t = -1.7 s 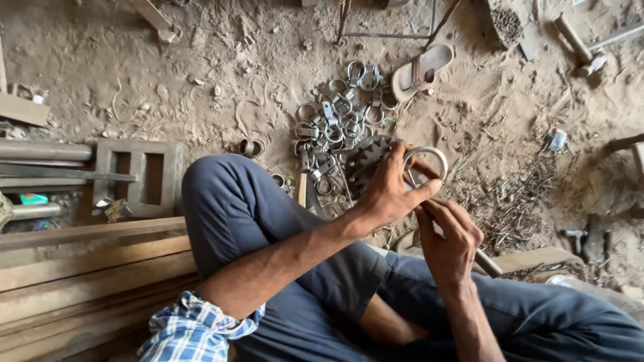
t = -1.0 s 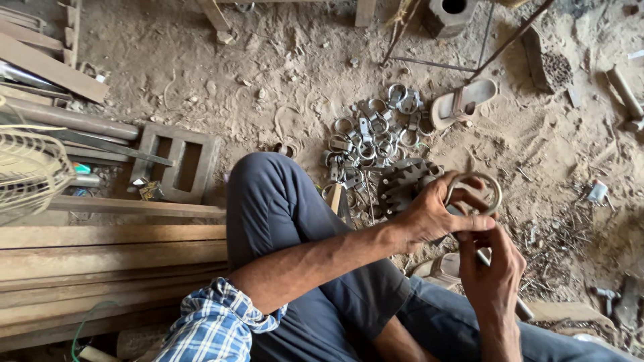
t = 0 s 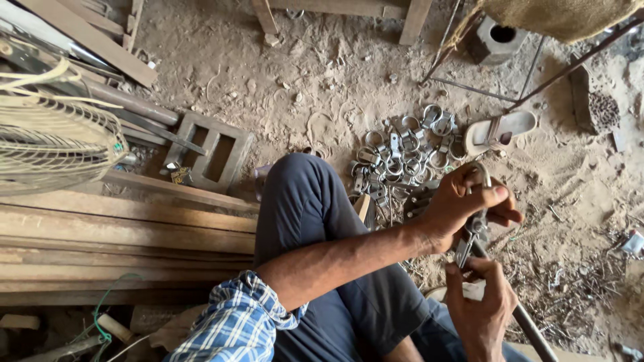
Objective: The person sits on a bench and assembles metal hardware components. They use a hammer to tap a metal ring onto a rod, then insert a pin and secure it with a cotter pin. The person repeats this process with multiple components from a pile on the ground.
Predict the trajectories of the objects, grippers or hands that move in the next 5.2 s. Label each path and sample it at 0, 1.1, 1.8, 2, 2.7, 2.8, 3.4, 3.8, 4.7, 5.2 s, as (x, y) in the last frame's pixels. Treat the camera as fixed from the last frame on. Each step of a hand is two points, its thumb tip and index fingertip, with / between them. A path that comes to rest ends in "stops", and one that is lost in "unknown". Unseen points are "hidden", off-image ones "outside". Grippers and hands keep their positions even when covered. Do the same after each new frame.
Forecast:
steel ring hook with flat bracket: (476, 219) (464, 208) (464, 208) (468, 208) (465, 206) (464, 203) (466, 210) (472, 227) (461, 162) (457, 206)
steel spanner: hidden hidden (476, 225) (476, 225) (507, 228) (527, 230) (504, 244) (510, 257) (464, 241) (471, 243)
left hand: (501, 193)/(490, 195) (479, 163)/(471, 171) (480, 163)/(460, 173) (485, 168)/(469, 173) (480, 169)/(459, 179) (474, 162)/(466, 173) (486, 174)/(483, 181) (500, 202)/(496, 202) (492, 173)/(455, 162) (475, 157)/(460, 168)
right hand: (451, 266)/(469, 264) (453, 262)/(449, 253) (511, 258)/(513, 246) (493, 241)/(511, 225) (529, 249)/(522, 253) (543, 259)/(532, 263) (522, 264)/(520, 262) (528, 272)/(539, 268) (454, 268)/(449, 247) (463, 270)/(472, 276)

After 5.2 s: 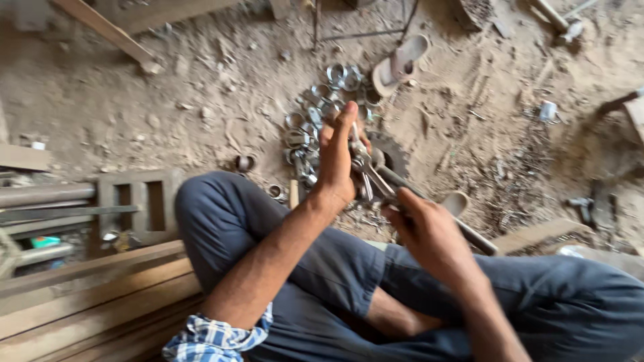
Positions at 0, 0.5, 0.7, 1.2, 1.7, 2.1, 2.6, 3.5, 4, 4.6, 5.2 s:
steel ring hook with flat bracket: (358, 156) (358, 150) (361, 151) (375, 162) (389, 188) (408, 175) (408, 182) (404, 172) (368, 155) (343, 139) (374, 180)
steel spanner: (380, 184) (388, 182) (388, 180) (404, 188) (420, 199) (424, 194) (437, 200) (425, 202) (371, 195) (371, 182) (418, 178)
left hand: (349, 106)/(348, 120) (346, 110)/(355, 129) (344, 114)/(357, 132) (384, 122)/(378, 150) (411, 164)/(396, 175) (433, 189)/(404, 171) (439, 190)/(409, 183) (430, 178)/(402, 174) (366, 115)/(364, 134) (317, 95)/(333, 117) (396, 135)/(391, 150)
right hand: (384, 210)/(396, 211) (396, 206)/(407, 214) (395, 204)/(399, 193) (421, 212)/(420, 197) (443, 205)/(446, 190) (451, 172)/(442, 180) (464, 177)/(464, 177) (423, 207)/(437, 192) (364, 252)/(334, 227) (376, 216)/(383, 179) (441, 183)/(443, 155)

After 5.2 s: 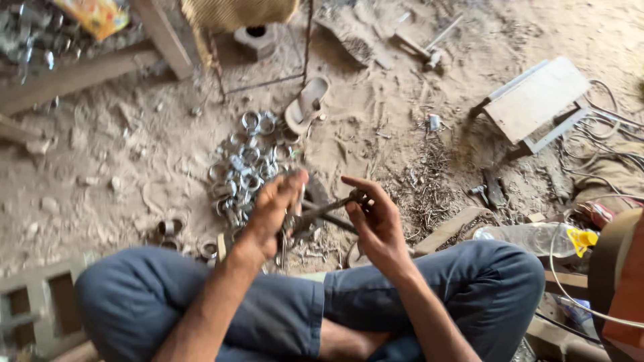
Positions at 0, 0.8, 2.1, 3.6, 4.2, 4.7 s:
steel ring hook with flat bracket: (291, 219) (309, 204) (272, 205) (281, 195) (284, 195) (303, 189)
steel spanner: (328, 208) hidden (312, 214) (317, 207) (314, 201) hidden
silver bolt: hidden hidden hidden (284, 192) (282, 191) (308, 189)
small hex nut: hidden hidden hidden hidden (282, 190) (314, 187)
left hand: (300, 175)/(301, 188) (331, 201)/(310, 209) (256, 160)/(261, 184) (280, 181)/(272, 170) (265, 186)/(284, 181) (285, 193)/(286, 157)
right hand: (349, 207)/(345, 183) (324, 245)/(322, 210) (332, 235)/(330, 220) (335, 204)/(327, 196) (325, 204)/(318, 198) (340, 193)/(333, 181)

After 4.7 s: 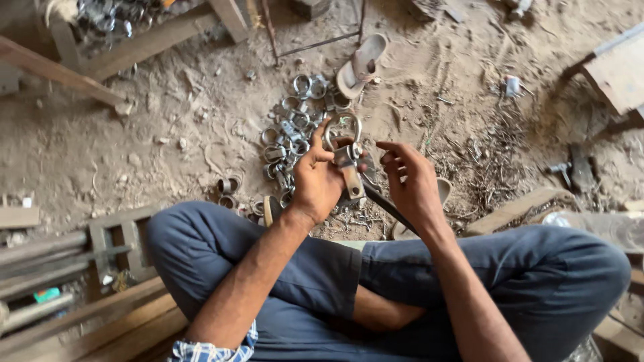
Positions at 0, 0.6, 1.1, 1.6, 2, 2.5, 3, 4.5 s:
steel ring hook with flat bracket: (346, 153) (366, 165) (363, 162) (359, 160) (361, 158) (363, 159) (360, 160) (364, 166)
silver bolt: (352, 153) (374, 172) (374, 168) (371, 165) (371, 165) (370, 167) (365, 171) (368, 173)
small hex nut: (358, 151) (377, 172) (379, 169) (377, 164) (375, 166) (376, 167) (372, 171) (372, 174)
left hand: (327, 156)/(332, 119) (349, 171)/(355, 124) (339, 162)/(355, 121) (334, 159)/(352, 121) (338, 162)/(356, 118) (338, 164)/(356, 121) (334, 164)/(353, 123) (344, 168)/(360, 128)
right hand: (386, 159)/(379, 146) (378, 173)/(379, 168) (381, 169)/(385, 158) (404, 174)/(384, 159) (385, 178)/(383, 167) (382, 175)/(382, 167) (373, 181)/(380, 170) (375, 183)/(378, 169)

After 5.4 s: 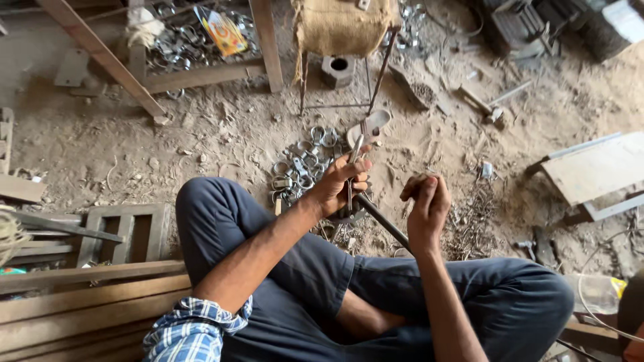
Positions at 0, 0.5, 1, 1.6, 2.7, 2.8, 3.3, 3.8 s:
steel ring hook with flat bracket: (352, 169) (363, 181) (380, 192) (364, 192) (350, 175) (350, 171) (345, 161) (356, 172)
silver bolt: hidden hidden (371, 185) hidden (346, 191) (337, 188) (359, 190) hidden
left hand: (367, 165)/(371, 147) (354, 151)/(382, 147) (380, 173)/(405, 152) (363, 183)/(390, 163) (345, 172)/(364, 172) (338, 162)/(366, 167) (348, 167)/(358, 174) (333, 161)/(369, 187)
right hand: (432, 174)/(414, 179) (409, 169)/(386, 178) (428, 187)/(390, 160) (388, 192)/(372, 190) (377, 189)/(374, 182) (380, 186)/(373, 182) (369, 195)/(363, 190) (360, 206)/(359, 200)

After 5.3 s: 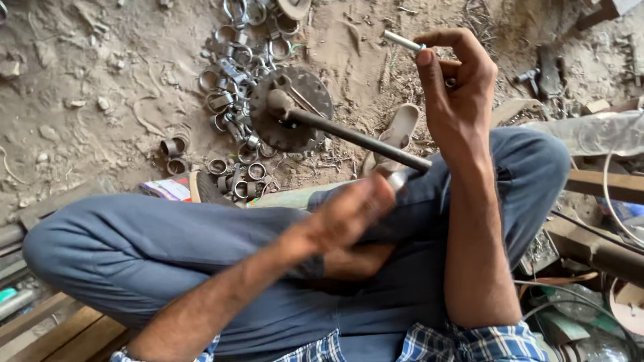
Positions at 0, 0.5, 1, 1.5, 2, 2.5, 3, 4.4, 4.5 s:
steel ring hook with flat bracket: (392, 181) (419, 257) (394, 251) stops
silver bolt: (404, 41) (395, 44) (351, 95) (321, 99) (312, 84) (332, 99) (330, 93) (325, 95) (320, 92)
left hand: (390, 183)/(405, 194) (416, 280)/(422, 230) (356, 132)/(357, 114) (319, 110)/(326, 106) (310, 97)/(307, 100) (324, 107)/(322, 97) (311, 100)/(309, 99) (310, 100)/(305, 88) (305, 99)/(298, 84)
right hand: (421, 50)/(418, 43) (410, 52)/(410, 46) (370, 91)/(373, 92) (335, 120)/(338, 116) (364, 92)/(348, 93) (351, 93)/(342, 78) (354, 95)/(350, 74) (359, 81)/(343, 68) (361, 84)/(343, 63)

